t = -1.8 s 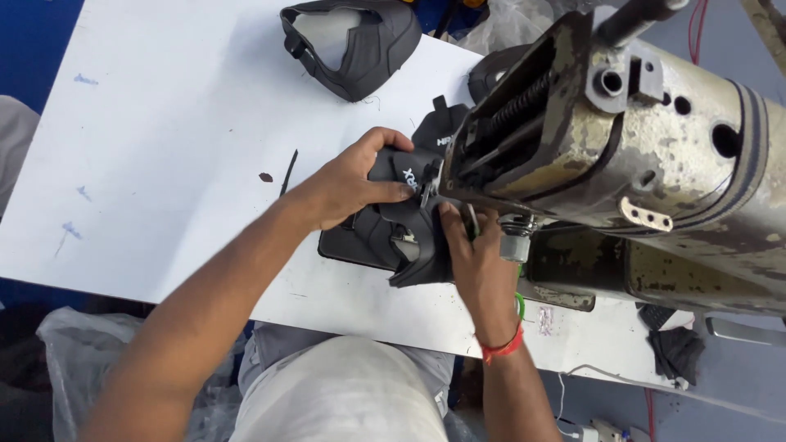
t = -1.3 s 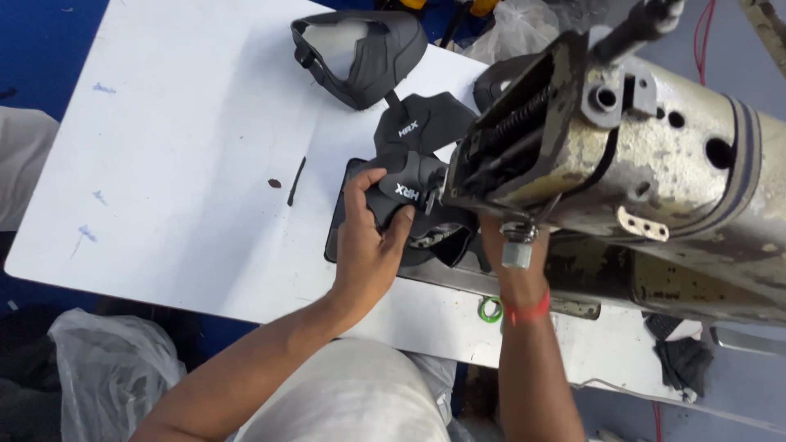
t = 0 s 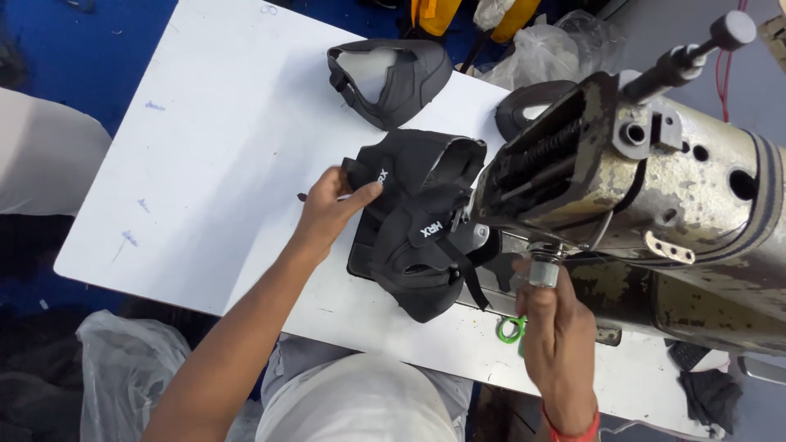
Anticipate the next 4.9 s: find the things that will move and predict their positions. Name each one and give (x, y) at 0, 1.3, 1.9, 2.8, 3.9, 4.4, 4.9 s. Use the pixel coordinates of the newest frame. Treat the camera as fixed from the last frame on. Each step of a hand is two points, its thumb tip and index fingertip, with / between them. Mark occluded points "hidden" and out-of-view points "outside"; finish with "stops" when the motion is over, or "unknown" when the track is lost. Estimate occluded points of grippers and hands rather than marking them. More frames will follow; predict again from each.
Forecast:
black HRX shoe upper: (420, 252) (420, 252) (433, 256) (438, 252) stops
black HRX shoe upper: (415, 162) (387, 70) (391, 63) stops
small green thread snips: hidden (465, 282) (524, 261) (512, 255) (508, 252) (533, 264) (516, 255)
left hand: (372, 185)/(350, 167) (345, 114)/(326, 47) (437, 240)/(431, 210) (426, 218)/(418, 201) (446, 241)/(447, 239) stops
right hand: (533, 282)/(523, 268) (443, 261)/(476, 254) (502, 254)/(494, 243) (475, 251)/(476, 251) (475, 250)/(473, 249) (511, 252)/(499, 242) (475, 251)/(477, 248)

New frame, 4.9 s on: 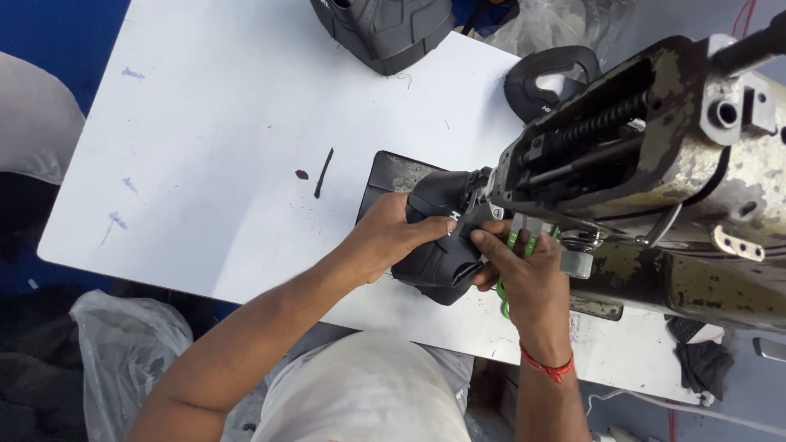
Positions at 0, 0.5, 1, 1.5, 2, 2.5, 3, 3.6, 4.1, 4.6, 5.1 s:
black HRX shoe upper: (445, 235) (443, 236) (445, 236) (444, 234) (443, 229) (451, 209) (450, 204) (457, 200) (458, 181) (464, 174) (455, 178)
small green thread snips: (524, 237) (521, 236) (523, 236) (525, 237) (522, 238) (527, 229) (493, 291) (464, 288) (491, 263) (472, 263) (475, 259)
left hand: (452, 227)/(453, 223) (450, 225)/(448, 229) (449, 225)/(445, 227) (450, 224)/(447, 221) (449, 221)/(450, 213) (447, 204)/(451, 194) (450, 216)/(449, 190) (452, 216)/(449, 169) (454, 198)/(449, 156) (453, 192)/(449, 147) (453, 152)/(422, 175)
right hand: (481, 234)/(483, 229) (479, 236)/(476, 233) (523, 226)/(511, 218) (489, 234)/(494, 214) (480, 232)/(485, 216) (491, 209)/(482, 216) (457, 269)/(482, 238) (442, 271)/(467, 241) (465, 246)/(483, 213) (455, 246)/(477, 213) (456, 246)/(479, 213)

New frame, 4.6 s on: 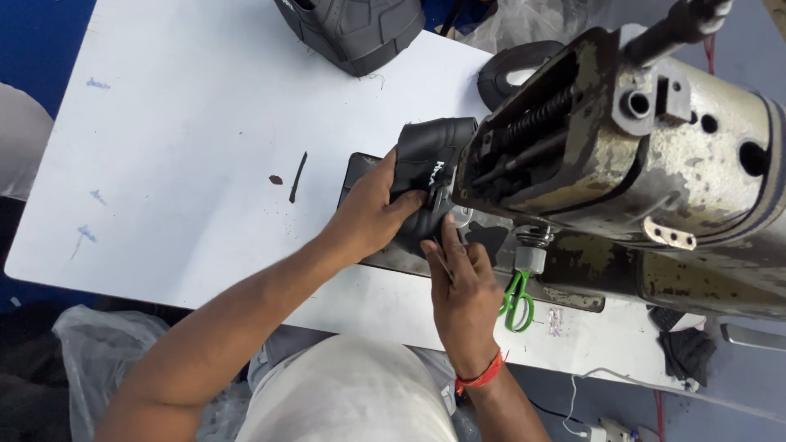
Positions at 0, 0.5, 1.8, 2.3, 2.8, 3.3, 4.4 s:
black HRX shoe upper: (430, 180) (422, 185) (407, 220) (408, 220) (418, 207) (415, 200) (421, 150)
small green thread snips: (445, 266) (448, 263) hidden hidden hidden hidden (462, 262)
left hand: (423, 197)/(419, 153) (423, 159)/(396, 182) (405, 197)/(395, 178) (413, 221)/(422, 186) (415, 219)/(422, 184) (425, 192)/(443, 163) (433, 88)/(418, 110)
right hand: (428, 250)/(447, 218) (429, 250)/(449, 217) (461, 255)/(448, 225) (468, 252)/(449, 223) (472, 233)/(460, 207) (478, 246)/(466, 209) (452, 268)/(471, 252)

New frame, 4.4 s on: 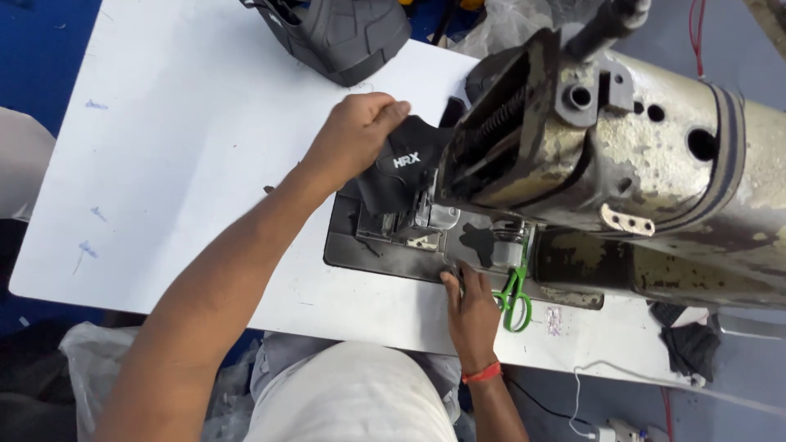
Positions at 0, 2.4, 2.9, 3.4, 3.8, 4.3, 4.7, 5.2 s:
black HRX shoe upper: (403, 163) (273, 212) (227, 240) (244, 256) (245, 254) (209, 272) (334, 276) (355, 277)
small green thread snips: (456, 271) (471, 296) (444, 281) (364, 315) (314, 305) (339, 306) (386, 310) (411, 313)
left hand: (410, 105)/(399, 125) (207, 201)/(231, 198) (209, 263)/(206, 219) (215, 287)/(220, 244) (220, 298)/(222, 257) (175, 301)/(177, 270) (264, 250)/(280, 254) (299, 239)/(330, 244)
right hand: (444, 277)/(462, 261) (496, 405)/(501, 385) (455, 301)/(457, 283) (376, 302)/(349, 310) (328, 283)/(316, 322) (299, 325)/(310, 320) (344, 300)/(361, 309) (383, 293)/(381, 302)

